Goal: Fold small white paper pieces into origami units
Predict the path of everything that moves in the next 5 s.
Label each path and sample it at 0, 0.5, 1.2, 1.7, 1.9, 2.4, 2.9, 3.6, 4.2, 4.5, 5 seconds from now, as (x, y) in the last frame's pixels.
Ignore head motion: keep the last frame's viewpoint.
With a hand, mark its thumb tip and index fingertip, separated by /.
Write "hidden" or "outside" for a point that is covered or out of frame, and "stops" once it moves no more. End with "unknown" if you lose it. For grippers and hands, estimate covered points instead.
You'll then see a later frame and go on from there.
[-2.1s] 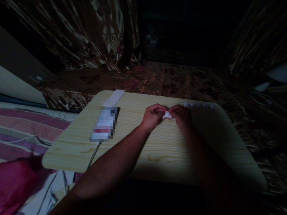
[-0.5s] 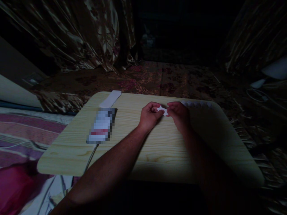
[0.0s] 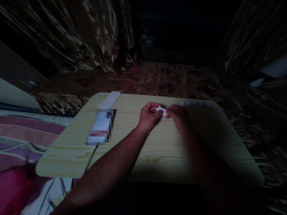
left hand: (164, 112)/(159, 107) (164, 112)/(160, 107) (166, 113)/(162, 108) (168, 115)/(162, 109) (168, 116)/(163, 110) (168, 116)/(163, 111) (168, 117)/(164, 111) (166, 113)/(162, 107) (163, 111)/(161, 107) stops

